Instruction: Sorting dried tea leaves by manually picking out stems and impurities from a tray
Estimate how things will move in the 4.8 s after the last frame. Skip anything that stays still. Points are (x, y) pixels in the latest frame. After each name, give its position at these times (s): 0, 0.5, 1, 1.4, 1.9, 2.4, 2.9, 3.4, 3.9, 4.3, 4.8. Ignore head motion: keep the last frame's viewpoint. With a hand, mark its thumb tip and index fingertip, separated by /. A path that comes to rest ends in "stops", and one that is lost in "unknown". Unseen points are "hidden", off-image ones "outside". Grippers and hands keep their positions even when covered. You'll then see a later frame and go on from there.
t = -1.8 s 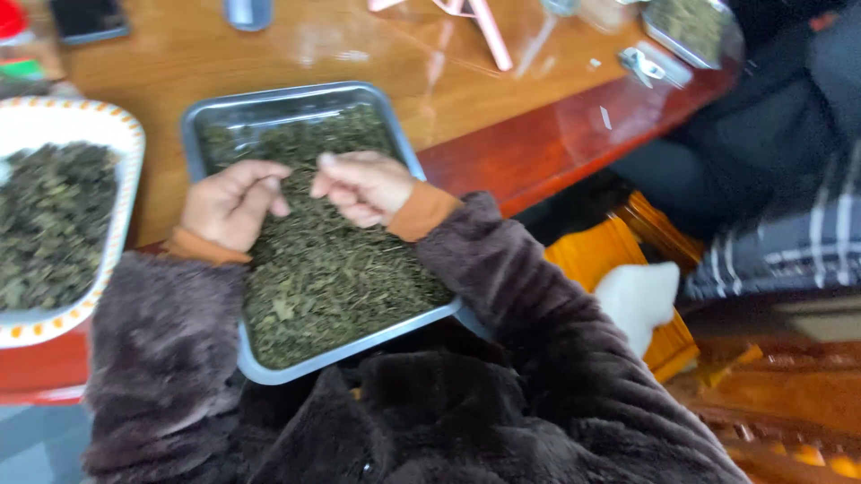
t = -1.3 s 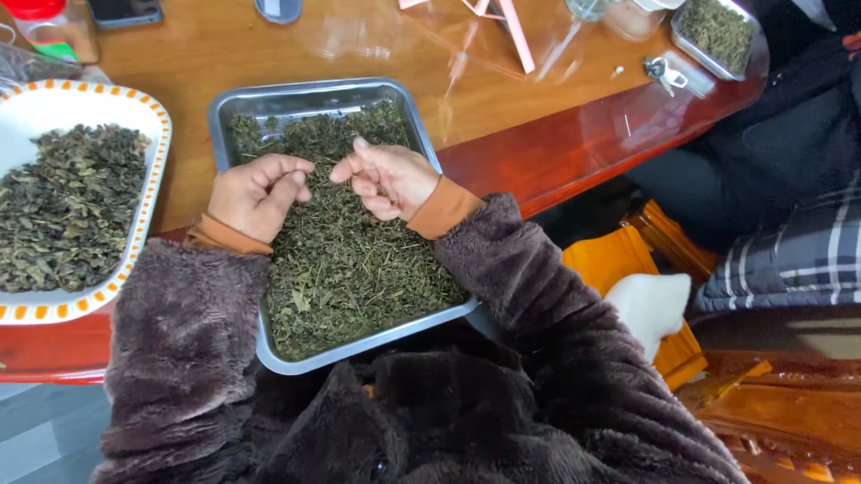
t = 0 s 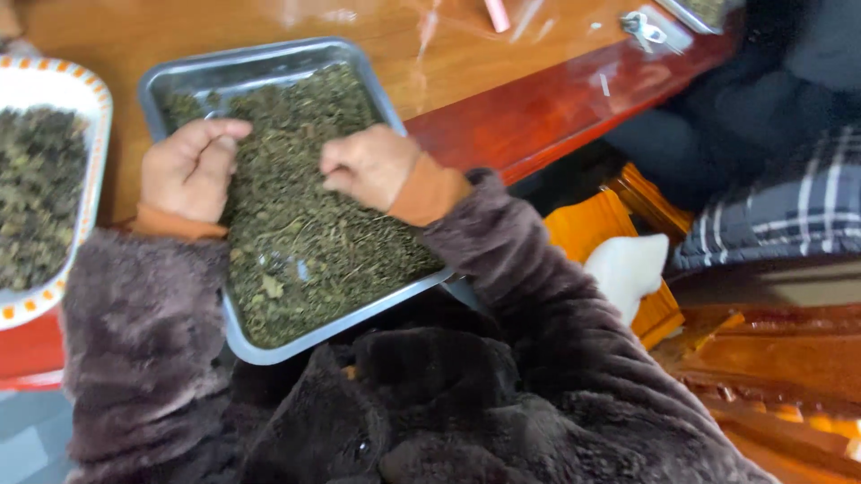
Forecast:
left hand: (227, 137)/(247, 129) (239, 144)/(259, 140) (239, 145)/(256, 141) (239, 144)/(259, 138) (241, 145)/(259, 140) (242, 146)/(259, 140) (274, 174)/(274, 168) (264, 165)/(267, 156) stops
right hand: (325, 181)/(329, 174) (317, 185)/(331, 184) (315, 147)/(325, 157) (336, 112)/(337, 142) (337, 112)/(340, 136) (337, 149)/(332, 140) (347, 142)/(342, 135) (335, 171)/(315, 174) (334, 193)/(335, 166) (333, 170)/(343, 172) (334, 156)/(351, 162)

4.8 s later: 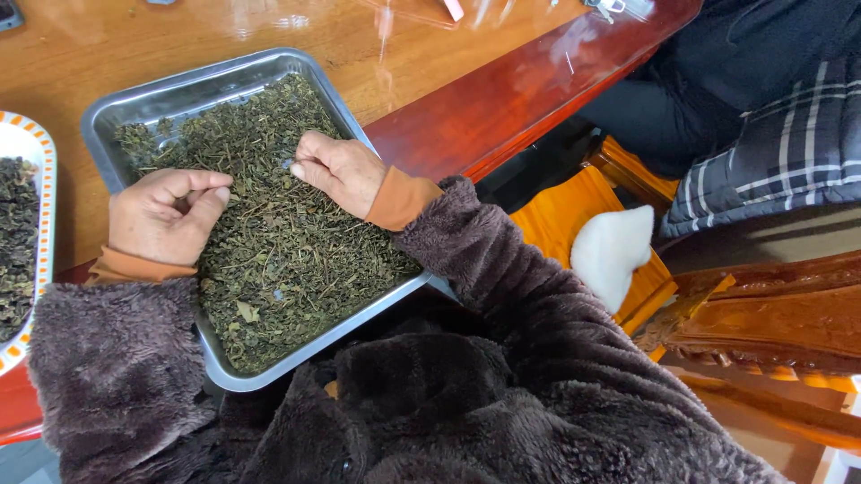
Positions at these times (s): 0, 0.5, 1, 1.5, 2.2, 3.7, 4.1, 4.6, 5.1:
left hand: (225, 187)/(230, 180) (224, 186)/(230, 180) (223, 188)/(231, 181) (223, 188)/(230, 180) (218, 184)/(224, 176) (246, 225)/(255, 212) (250, 222)/(258, 214) (238, 201)/(249, 201) (191, 185)/(200, 189)
right hand: (295, 168)/(313, 172) (288, 187)/(320, 181) (299, 163)/(290, 168) (319, 171)/(299, 161) (303, 144)/(301, 159) (310, 180)/(298, 184) (297, 184)/(285, 185) (316, 211)/(303, 216) (323, 176)/(313, 176)

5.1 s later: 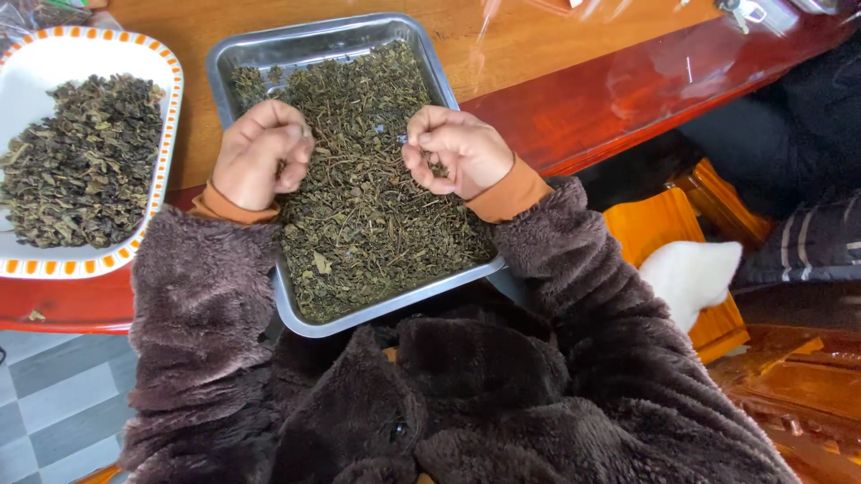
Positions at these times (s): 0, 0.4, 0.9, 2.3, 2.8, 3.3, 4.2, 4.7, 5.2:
left hand: (297, 130)/(303, 136) (276, 125)/(281, 127) (270, 112)/(280, 109) (341, 178)/(340, 177) (331, 153)/(331, 166) (295, 125)/(293, 133) (291, 118)/(307, 115) (294, 125)/(309, 118) (303, 135)/(315, 128)
right hand: (418, 144)/(408, 141) (357, 163)/(349, 166) (348, 169)/(346, 172) (384, 187)/(379, 187) (397, 131)/(392, 144) (412, 145)/(400, 160) (392, 168)/(386, 172) (380, 176)/(385, 180) (410, 139)/(406, 140)

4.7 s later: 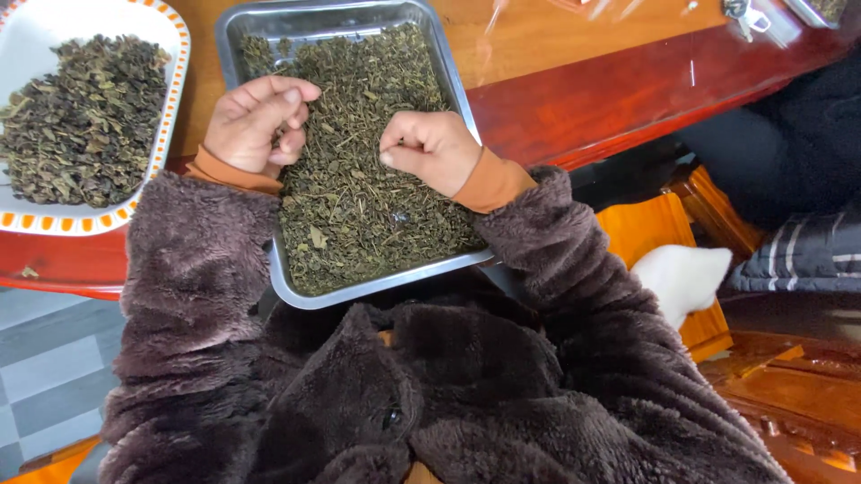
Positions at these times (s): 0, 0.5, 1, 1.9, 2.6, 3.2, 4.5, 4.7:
left hand: (299, 95)/(315, 89) (307, 107)/(319, 100) (316, 110)/(324, 102) (270, 73)/(280, 68) (283, 81)/(291, 75) (374, 203)/(374, 178) (326, 126)/(333, 115) (315, 108)/(318, 101)
right hand: (382, 153)/(387, 157) (414, 118)/(410, 119) (385, 141)/(376, 144) (351, 183)/(337, 165) (317, 164)/(318, 169) (395, 211)/(382, 214) (379, 205)/(378, 206) (416, 100)/(420, 105)

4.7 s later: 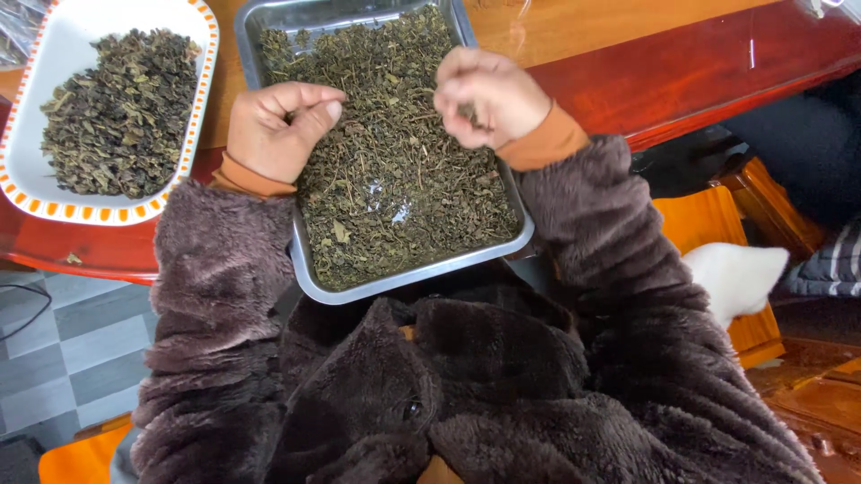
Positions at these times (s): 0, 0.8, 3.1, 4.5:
left hand: (340, 104)/(342, 97) (352, 75)/(340, 78) unknown
right hand: (442, 94)/(446, 99) (404, 134)/(399, 113) outside (455, 43)/(456, 11)

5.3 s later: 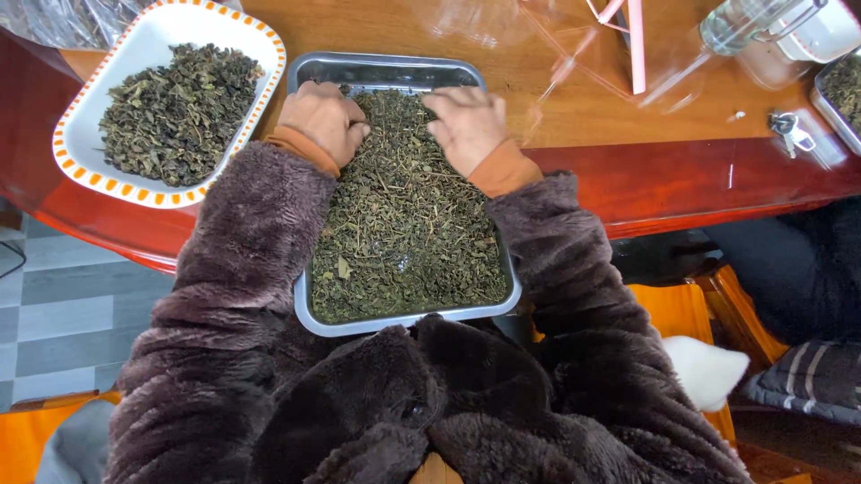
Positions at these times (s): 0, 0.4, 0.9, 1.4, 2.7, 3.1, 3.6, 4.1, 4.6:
left hand: (371, 130)/(361, 125) (378, 137)/(379, 137) (377, 146)/(382, 134) (387, 117)/(387, 116) (387, 159)/(396, 145) (391, 149)/(394, 143) (381, 104)/(377, 105) (363, 92)/(365, 81) (360, 90)/(368, 82)
right hand: (432, 122)/(425, 104) (450, 131)/(435, 140) (395, 158)/(398, 149) (424, 126)/(422, 128) (420, 123)/(424, 127) (398, 161)/(404, 158) (428, 121)/(425, 133) (403, 146)/(404, 144) (400, 147)/(409, 150)

